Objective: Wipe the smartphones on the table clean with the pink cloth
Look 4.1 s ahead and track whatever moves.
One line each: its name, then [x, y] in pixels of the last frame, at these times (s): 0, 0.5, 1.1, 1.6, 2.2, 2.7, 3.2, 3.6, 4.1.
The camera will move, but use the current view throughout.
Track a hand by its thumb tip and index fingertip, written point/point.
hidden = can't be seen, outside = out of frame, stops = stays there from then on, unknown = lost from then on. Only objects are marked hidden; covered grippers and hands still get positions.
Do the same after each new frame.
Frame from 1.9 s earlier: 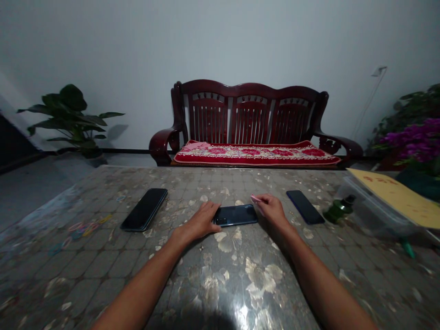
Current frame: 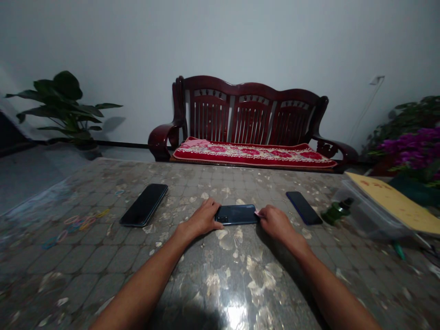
small pink cloth: [258, 214] [252, 208] [234, 214] [235, 217] [239, 216] [252, 208] [253, 207] [254, 206] [254, 203]
left hand: [221, 228]/[222, 211] [221, 228]/[222, 211] [222, 228]/[222, 212] [222, 228]/[223, 212] [222, 227]/[222, 212] [222, 227]/[222, 214] [224, 227]/[222, 215] [223, 224]/[221, 215] [224, 215]/[219, 213]
right hand: [262, 216]/[259, 218] [256, 213]/[249, 211] [241, 220]/[233, 219] [242, 223]/[234, 222] [247, 222]/[238, 221] [259, 214]/[251, 211] [259, 213]/[251, 207] stops

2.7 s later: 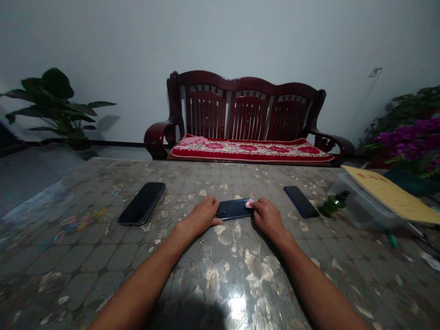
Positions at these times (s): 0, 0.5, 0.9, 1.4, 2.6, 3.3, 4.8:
small pink cloth: [250, 204] [251, 202] [252, 201] [251, 199] [257, 198] [251, 197] [236, 202]
left hand: [221, 223]/[220, 210] [222, 223]/[220, 211] [222, 220]/[219, 211] [222, 212]/[217, 210] [222, 216]/[218, 210] [226, 217]/[219, 208] [231, 223]/[220, 214]
right hand: [257, 209]/[249, 206] [257, 208]/[249, 203] [258, 206]/[250, 202] [257, 206]/[249, 202] [263, 204]/[255, 199] [257, 201]/[250, 198] [243, 205]/[234, 204]

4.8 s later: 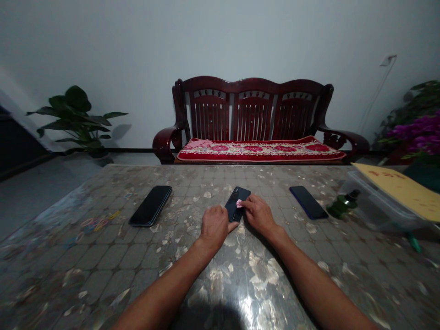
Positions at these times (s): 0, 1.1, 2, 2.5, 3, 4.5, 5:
small pink cloth: [240, 204] [241, 216] [241, 218] [240, 212] [237, 222] [256, 202] [257, 200]
left hand: [235, 224]/[224, 216] [232, 223]/[228, 219] [232, 221]/[229, 220] [232, 222]/[229, 220] [230, 221]/[230, 221] [226, 212]/[238, 190] [230, 213]/[232, 193]
right hand: [247, 206]/[237, 205] [248, 219]/[243, 221] [248, 220]/[244, 222] [248, 217]/[240, 217] [245, 226]/[240, 228] [263, 207]/[254, 206] [263, 206]/[255, 204]

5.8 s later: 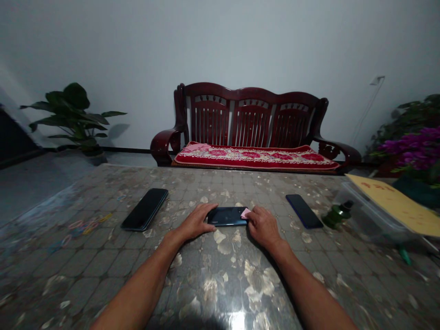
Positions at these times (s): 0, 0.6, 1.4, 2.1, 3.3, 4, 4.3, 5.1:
small pink cloth: [245, 214] [238, 214] [243, 216] [238, 219] [236, 220] [232, 217] [241, 214] [239, 212]
right hand: [252, 220]/[246, 220] [245, 219]/[238, 219] [250, 220]/[243, 221] [245, 224]/[238, 224] [241, 224]/[235, 225] [240, 223]/[233, 223] [246, 220]/[240, 220] [238, 215]/[236, 215]

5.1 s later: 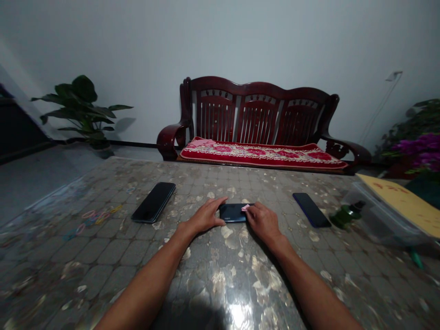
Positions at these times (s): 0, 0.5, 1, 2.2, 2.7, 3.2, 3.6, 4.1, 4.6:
small pink cloth: [245, 208] [245, 205] [243, 205] [235, 210] [242, 203] [240, 203] [233, 209] [231, 209] [230, 211]
right hand: [245, 211]/[243, 211] [249, 210]/[243, 208] [243, 210]/[241, 209] [235, 210]/[237, 210] [243, 205]/[245, 208] [244, 206]/[243, 207] [237, 209]/[236, 212] [235, 209]/[236, 212] [234, 211]/[234, 215]

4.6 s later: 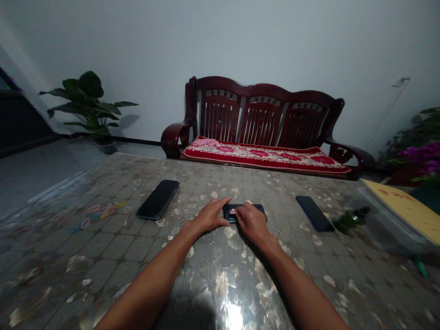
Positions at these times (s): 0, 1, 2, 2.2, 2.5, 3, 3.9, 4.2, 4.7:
small pink cloth: [233, 212] [242, 214] [263, 205] [260, 203] [253, 201] [251, 203] [247, 201] [248, 209] [246, 204]
left hand: [228, 225]/[232, 198] [228, 225]/[232, 199] [231, 227]/[231, 209] [236, 234]/[233, 215] [242, 241]/[238, 227] [245, 244]/[244, 228] stops
right hand: [238, 211]/[237, 215] [246, 216]/[244, 218] [264, 206]/[263, 208] [260, 203]/[259, 205] [255, 202]/[253, 203] [252, 203]/[249, 203] [250, 201]/[247, 202] [253, 210]/[247, 211] [251, 204]/[246, 206]

